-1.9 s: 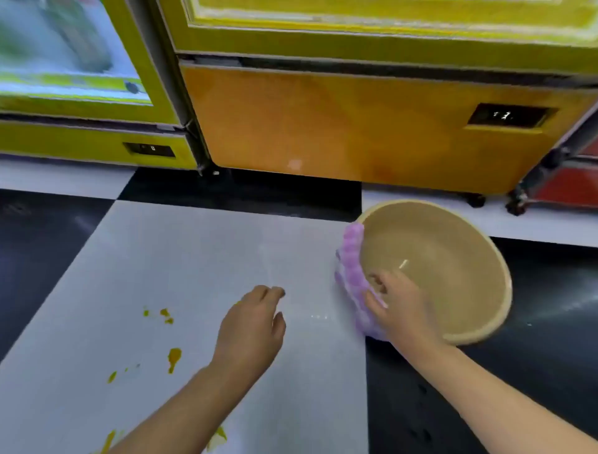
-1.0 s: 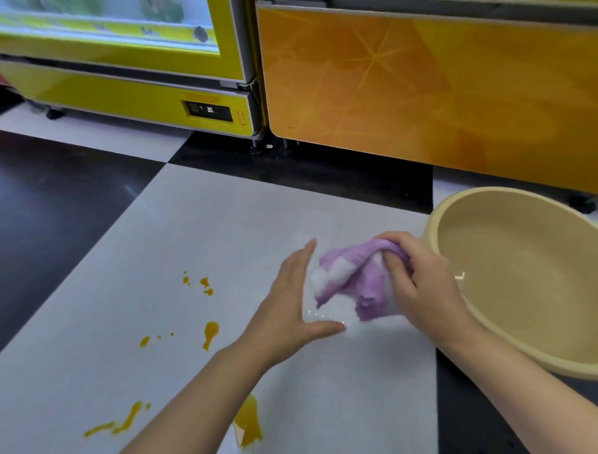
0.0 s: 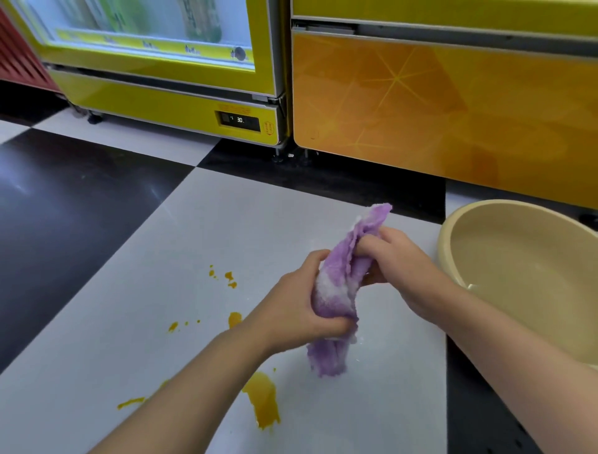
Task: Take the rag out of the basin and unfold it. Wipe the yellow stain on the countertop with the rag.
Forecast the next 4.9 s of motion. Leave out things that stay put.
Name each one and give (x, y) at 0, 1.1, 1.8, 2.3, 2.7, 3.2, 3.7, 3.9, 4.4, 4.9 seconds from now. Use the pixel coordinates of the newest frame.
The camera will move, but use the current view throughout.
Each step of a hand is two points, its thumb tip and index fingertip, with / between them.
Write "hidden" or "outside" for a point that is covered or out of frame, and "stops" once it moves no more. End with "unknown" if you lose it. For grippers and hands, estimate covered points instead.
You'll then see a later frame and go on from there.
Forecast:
purple and white checkered rag: (341, 286) (330, 338) (328, 306) (251, 330) (317, 290) (286, 297) (228, 346) (294, 304) (234, 267) (201, 356)
left hand: (361, 322)/(348, 255) (297, 331)/(302, 330) (220, 323)/(220, 302) (171, 327)/(175, 325) (152, 343)/(151, 324) (141, 339)/(142, 324) (138, 342)/(141, 322) (137, 342)/(139, 322) (122, 355)/(137, 327) (103, 363)/(132, 333)
right hand: (346, 247)/(340, 258) (371, 334)/(354, 318) (290, 316)/(311, 294) (229, 379)/(222, 337) (278, 300)/(300, 274) (255, 324)/(271, 294) (203, 388)/(196, 350) (270, 309)/(277, 283) (204, 277)/(210, 255) (193, 392)/(170, 364)

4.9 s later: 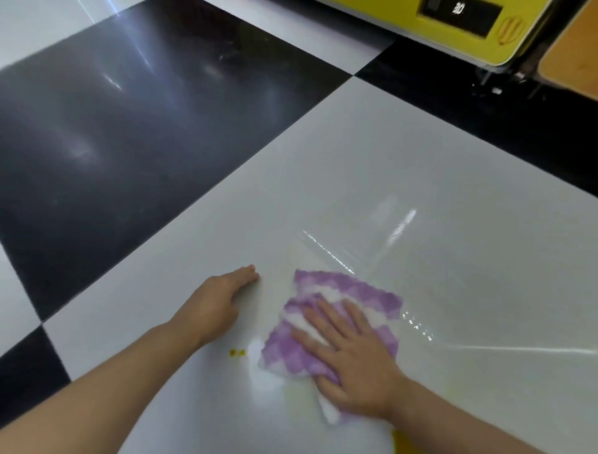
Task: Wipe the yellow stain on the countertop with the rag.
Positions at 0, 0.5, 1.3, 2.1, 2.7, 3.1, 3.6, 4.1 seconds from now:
purple and white checkered rag: (332, 332) (327, 284) (292, 337) (394, 310) (335, 329) (420, 366) (279, 309) (425, 449)
left hand: (223, 292)/(255, 267) (168, 310)/(203, 268) (329, 348)/(309, 304) (444, 333)/(431, 285) (370, 365)/(366, 309) (466, 410)/(463, 353) (318, 329)/(298, 284) outside/(478, 449)
right hand: (315, 373)/(295, 327) (287, 299)/(296, 261) (358, 330)/(345, 283) (589, 400)/outside (574, 391)/outside (573, 388)/outside (569, 387)/outside (568, 387)/outside

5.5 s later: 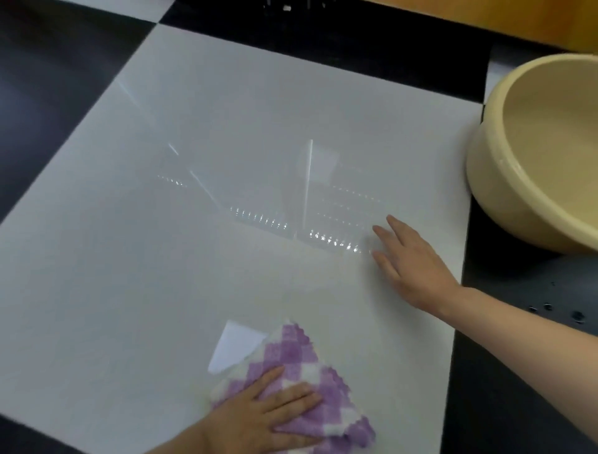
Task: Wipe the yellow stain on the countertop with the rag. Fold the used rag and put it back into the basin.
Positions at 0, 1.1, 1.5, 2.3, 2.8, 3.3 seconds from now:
purple and white checkered rag: (294, 398) (300, 272) (316, 249) (373, 249) (550, 192) (516, 188)
left hand: (284, 440)/(315, 423) (259, 247)/(293, 235) (264, 277)/(281, 241) (339, 242)/(355, 235) (517, 155)/(499, 158) (495, 185)/(489, 174)
right hand: (377, 251)/(377, 224) (340, 241)/(321, 240) (369, 243)/(355, 239) (402, 239)/(398, 208) (591, 165)/outside (543, 170)/(539, 170)

